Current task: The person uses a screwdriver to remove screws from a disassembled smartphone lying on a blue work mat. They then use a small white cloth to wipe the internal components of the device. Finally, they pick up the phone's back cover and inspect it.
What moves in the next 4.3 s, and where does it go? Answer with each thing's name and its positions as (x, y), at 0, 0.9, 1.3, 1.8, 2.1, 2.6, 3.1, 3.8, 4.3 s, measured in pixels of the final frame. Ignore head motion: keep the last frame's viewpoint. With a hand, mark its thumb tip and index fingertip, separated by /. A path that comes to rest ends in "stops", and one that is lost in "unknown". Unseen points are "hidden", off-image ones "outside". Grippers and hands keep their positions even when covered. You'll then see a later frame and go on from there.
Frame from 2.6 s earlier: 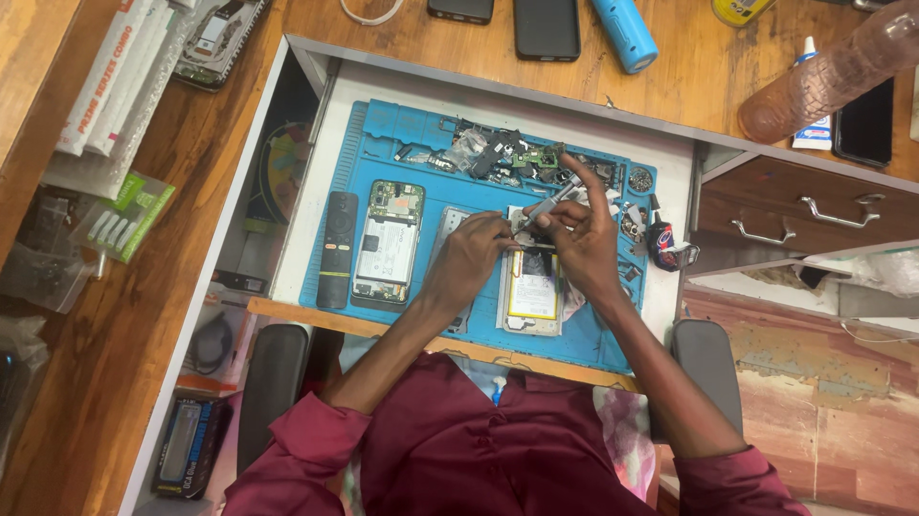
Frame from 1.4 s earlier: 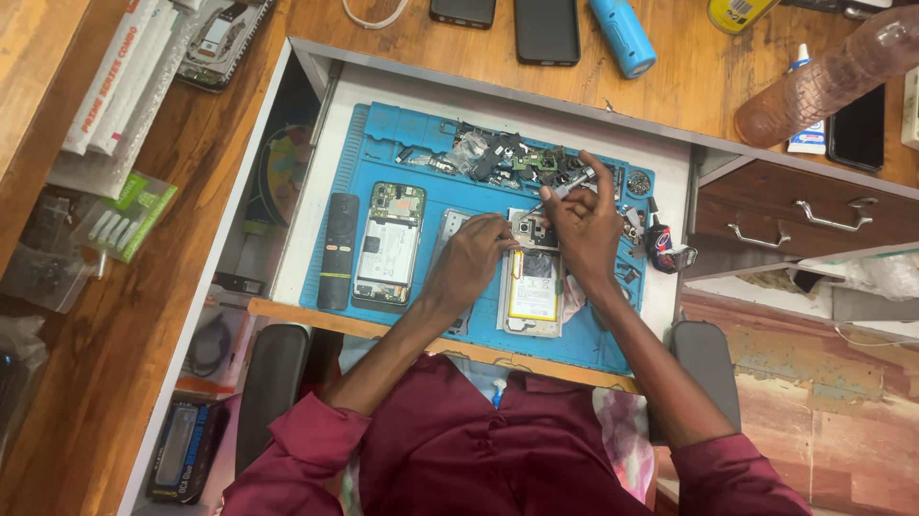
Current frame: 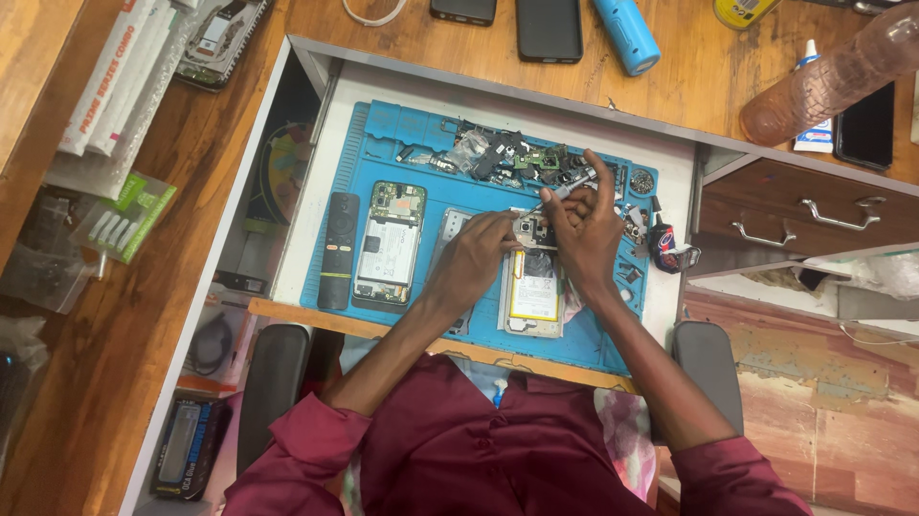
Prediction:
silver precision screwdriver: (564, 192) (564, 192) (566, 191) (560, 193) (546, 200) (539, 199) stops
left hand: (518, 244)/(513, 224) (513, 237)/(515, 211) (516, 245)/(521, 215) (506, 227)/(499, 206) (488, 212)/(479, 221) (482, 204)/(474, 218) (475, 200)/(468, 212) (491, 226)/(504, 218) (489, 245)/(507, 225)
right hand: (547, 195)/(587, 155) (547, 196)/(589, 154) (549, 194)/(591, 153) (536, 202)/(576, 154) (538, 208)/(548, 166) (537, 216)/(532, 175) stops

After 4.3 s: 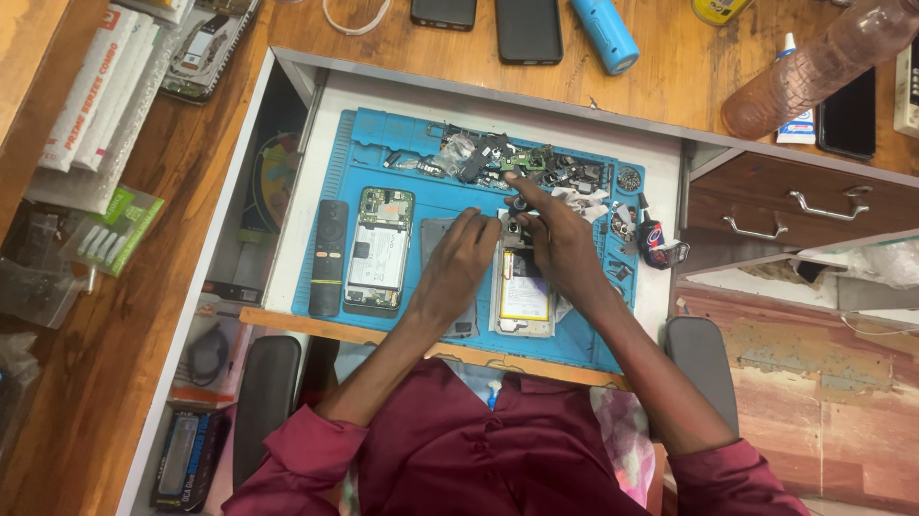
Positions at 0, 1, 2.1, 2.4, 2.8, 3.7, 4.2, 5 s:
silver precision screwdriver: (518, 202) (545, 203) (549, 212) (543, 211) (558, 202) (595, 300) (595, 309) (580, 323)
left hand: (477, 249)/(493, 228) (501, 243)/(492, 244) (497, 235)/(490, 230) (498, 237)/(491, 231) (498, 236)/(493, 231) (535, 309)/(535, 293) (525, 311)/(539, 303) (524, 309)/(536, 302)
right hand: (523, 215)/(512, 173) (531, 206)/(559, 157) (545, 219)/(588, 171) (539, 219)/(580, 170) (558, 208)/(601, 159) (580, 309)/(625, 264) (579, 316)/(627, 273) (576, 329)/(600, 289)

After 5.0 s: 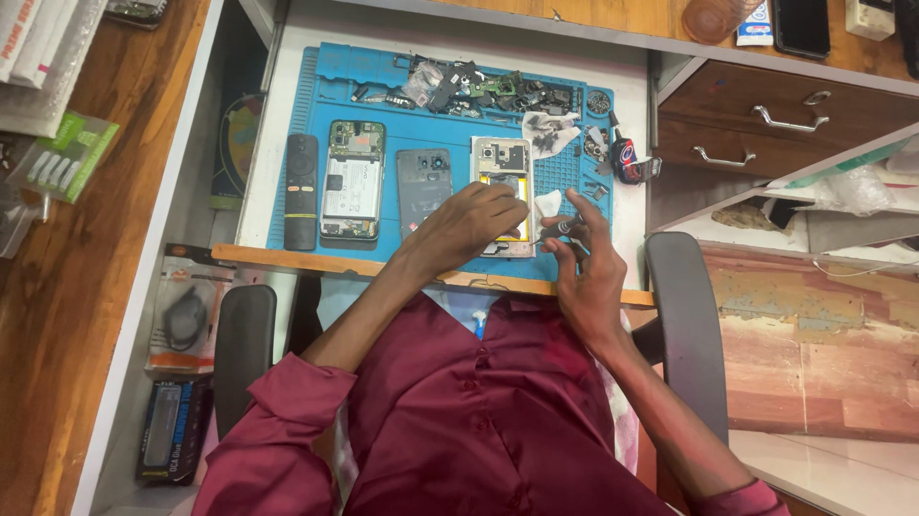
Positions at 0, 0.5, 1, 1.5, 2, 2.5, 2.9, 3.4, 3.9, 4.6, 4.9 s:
silver precision screwdriver: (560, 229) (564, 226) (572, 221) (574, 221) (575, 222) (577, 222) (580, 221) (579, 221) (559, 227) (549, 228) (547, 230)
left hand: (506, 226)/(517, 217) (510, 228)/(514, 219) (516, 235)/(513, 223) (519, 244)/(523, 232) (519, 243)/(522, 232) (523, 245)/(521, 231) (525, 248)/(521, 237) (528, 255)/(520, 245) (525, 246)/(519, 230) (518, 227)/(502, 216) (516, 225)/(500, 219)
right hand: (557, 239)/(576, 190) (558, 236)/(585, 187) (561, 233)/(601, 183) (561, 232)/(603, 183) (561, 231)/(606, 182) (564, 229)/(609, 182) (566, 230)/(611, 182) (566, 229)/(613, 182) (553, 235)/(574, 187) (555, 237)/(553, 200) (547, 241)/(554, 197)

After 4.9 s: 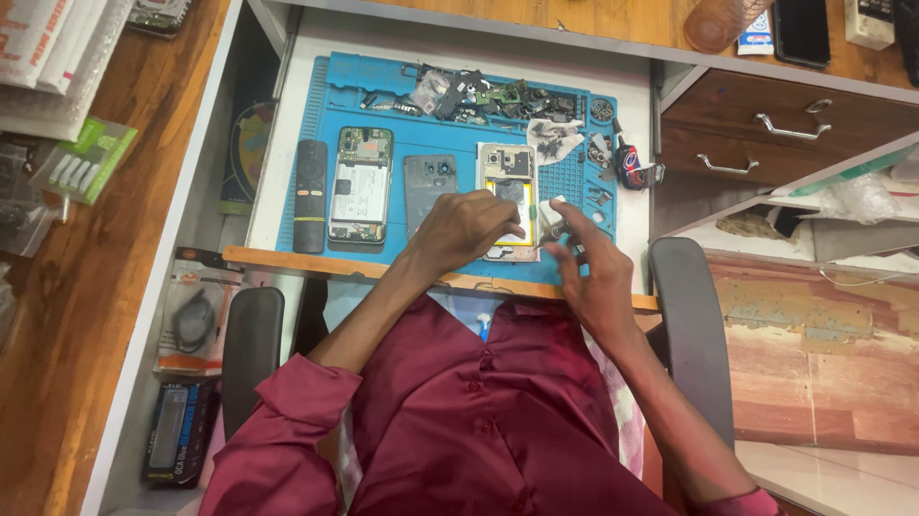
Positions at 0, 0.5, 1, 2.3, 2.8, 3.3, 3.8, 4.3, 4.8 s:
silver precision screwdriver: (551, 234) (552, 235) (552, 232) (585, 222) (576, 229) stops
right hand: (552, 245)/(559, 202) (561, 245)/(556, 200) (558, 244)/(557, 201) (568, 232)/(624, 184) (559, 235)/(597, 191) stops

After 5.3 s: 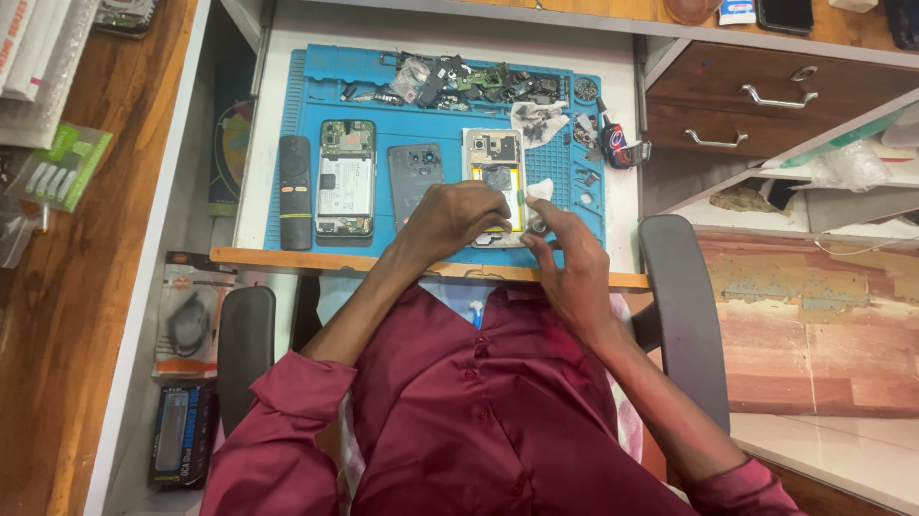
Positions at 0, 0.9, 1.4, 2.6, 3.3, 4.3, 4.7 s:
silver precision screwdriver: (536, 226) (535, 224) (522, 227) (556, 209) (554, 212) (548, 215) (524, 221)
left hand: (506, 223)/(500, 215) (507, 223)/(496, 211) (506, 220)/(499, 211) (514, 239)/(508, 225) (504, 230)/(502, 222) (503, 212)/(490, 202) (500, 210)/(492, 204)
right hand: (528, 236)/(534, 199) (530, 242)/(544, 189) (528, 238)/(511, 200) (545, 219)/(591, 165) (545, 222)/(592, 171) (532, 226)/(567, 174) (521, 236)/(524, 194)

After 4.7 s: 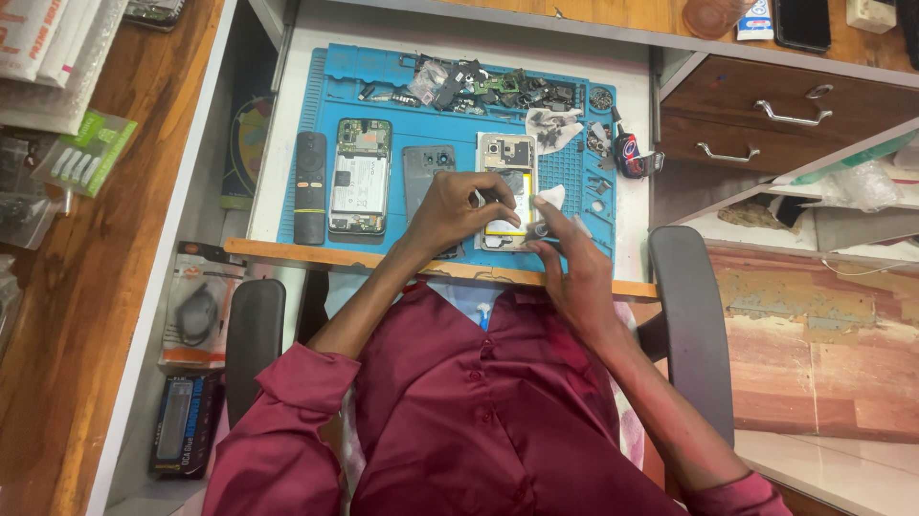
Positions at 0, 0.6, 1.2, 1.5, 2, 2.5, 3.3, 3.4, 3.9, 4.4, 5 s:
silver precision screwdriver: (540, 226) (537, 226) (537, 224) (528, 225) (540, 224) (553, 227) (548, 233) (551, 230) (567, 218) stops
left hand: (516, 214)/(508, 209) (515, 217)/(502, 207) (513, 246)/(501, 237) (521, 260)/(514, 251) (526, 257)/(508, 247) (520, 249)/(512, 244) (523, 252)/(511, 238) (525, 259)/(509, 231) (496, 231)/(491, 221) (500, 235)/(498, 228) (502, 238)/(500, 228)
right hand: (536, 241)/(542, 200) (534, 243)/(539, 202) (549, 232)/(539, 192) (544, 238)/(528, 200) (536, 236)/(546, 191) (551, 235)/(593, 184) (547, 241)/(581, 198) (549, 238)/(585, 194) (551, 220)/(596, 176) stops

